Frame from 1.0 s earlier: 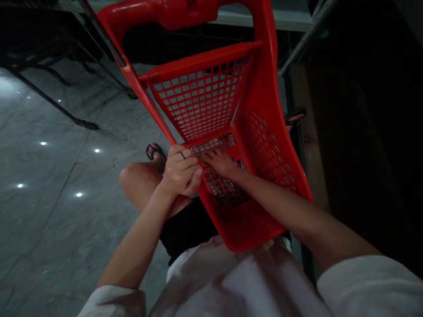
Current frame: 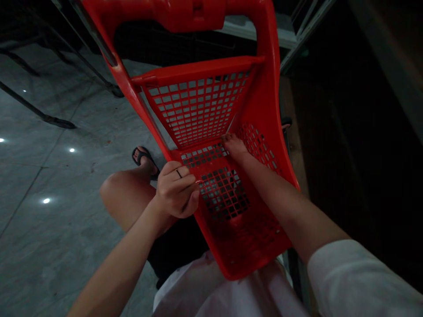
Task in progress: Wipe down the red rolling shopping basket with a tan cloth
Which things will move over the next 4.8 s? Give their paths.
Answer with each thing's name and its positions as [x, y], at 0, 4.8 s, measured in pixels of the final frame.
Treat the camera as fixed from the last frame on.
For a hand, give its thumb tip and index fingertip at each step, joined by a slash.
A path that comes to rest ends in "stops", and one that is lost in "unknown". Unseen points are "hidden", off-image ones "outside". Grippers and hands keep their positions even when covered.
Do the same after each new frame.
red rolling shopping basket: [215, 145] [233, 157]
left hand: [197, 189]/[193, 198] [224, 222]/[225, 227]
right hand: [226, 142]/[222, 139] [256, 160]/[252, 161]

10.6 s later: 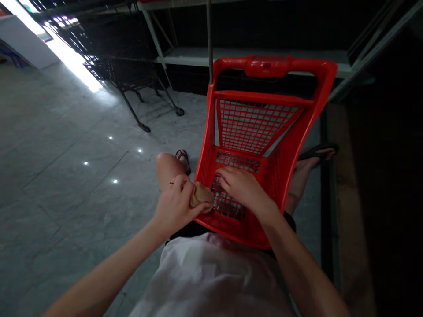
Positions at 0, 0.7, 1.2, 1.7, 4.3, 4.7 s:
red rolling shopping basket: [248, 154] [251, 150] [251, 150] [245, 143] [248, 115] [245, 106]
tan cloth: [202, 196] [220, 118] [220, 104] [220, 90] hidden [258, 133]
left hand: [201, 197]/[194, 192] [222, 111]/[210, 85] unknown
right hand: [223, 177]/[218, 174] [227, 185]/[223, 185] [236, 176]/[235, 174] [220, 188]/[217, 190] [271, 157]/[272, 164] [263, 140]/[263, 148]

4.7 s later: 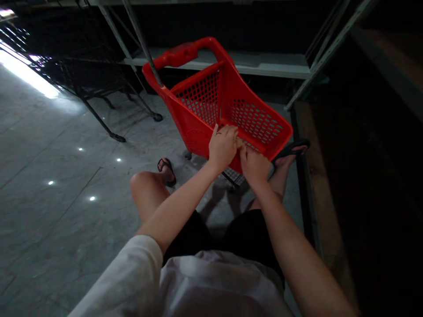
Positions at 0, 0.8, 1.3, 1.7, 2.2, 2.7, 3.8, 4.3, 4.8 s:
red rolling shopping basket: [221, 114] [222, 118] [226, 120] [225, 120] [225, 125] [224, 126] [227, 122] [223, 119] [233, 130]
tan cloth: [238, 142] [214, 128] [199, 120] [202, 124] [205, 130] [216, 134] [199, 155] [196, 146] [193, 137]
left hand: [232, 136]/[237, 127] [258, 144]/[253, 143] [199, 118]/[197, 120] [256, 143]/[251, 141] [206, 128]/[201, 128] [212, 143]/[218, 139] [194, 141]/[212, 137] [263, 152]/[267, 147] [189, 130]/[201, 119]
right hand: [243, 148]/[244, 155] [263, 147]/[262, 155] [266, 146]/[263, 153] [264, 149]/[262, 155] [271, 144]/[270, 150] [254, 122]/[243, 135] [243, 120]/[241, 135] [260, 111]/[260, 128] [275, 119]/[276, 141]

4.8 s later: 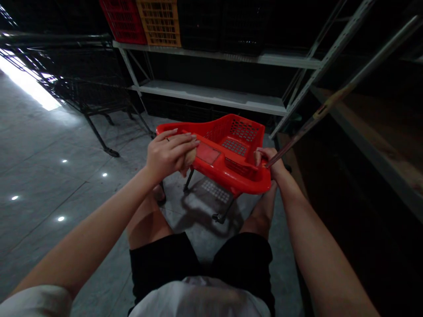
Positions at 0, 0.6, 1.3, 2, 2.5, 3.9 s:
red rolling shopping basket: [223, 154] [218, 152] [222, 154] [232, 157] [224, 151] [221, 155]
tan cloth: [189, 158] [231, 187] [199, 146] [240, 170] hidden [193, 181]
left hand: [187, 152]/[197, 145] [235, 179]/[243, 175] [193, 137]/[204, 134] [235, 161]/[242, 155] [200, 152]/[210, 141] [189, 176]/[201, 168]
right hand: [256, 149]/[258, 166] [254, 147]/[257, 164] [273, 172]/[270, 155] [276, 158]/[275, 166] [265, 149]/[264, 157] [266, 167]/[263, 174]

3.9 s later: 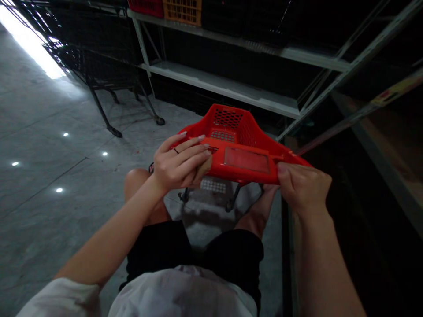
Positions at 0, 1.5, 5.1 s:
red rolling shopping basket: [231, 148] [245, 152] [236, 146]
tan cloth: [202, 171] [262, 204] [219, 168]
left hand: [199, 164]/[212, 158] [276, 196]/[277, 190] [219, 167]/[214, 154]
right hand: [280, 166]/[274, 174] [283, 177]/[272, 188] [230, 153]/[221, 139]

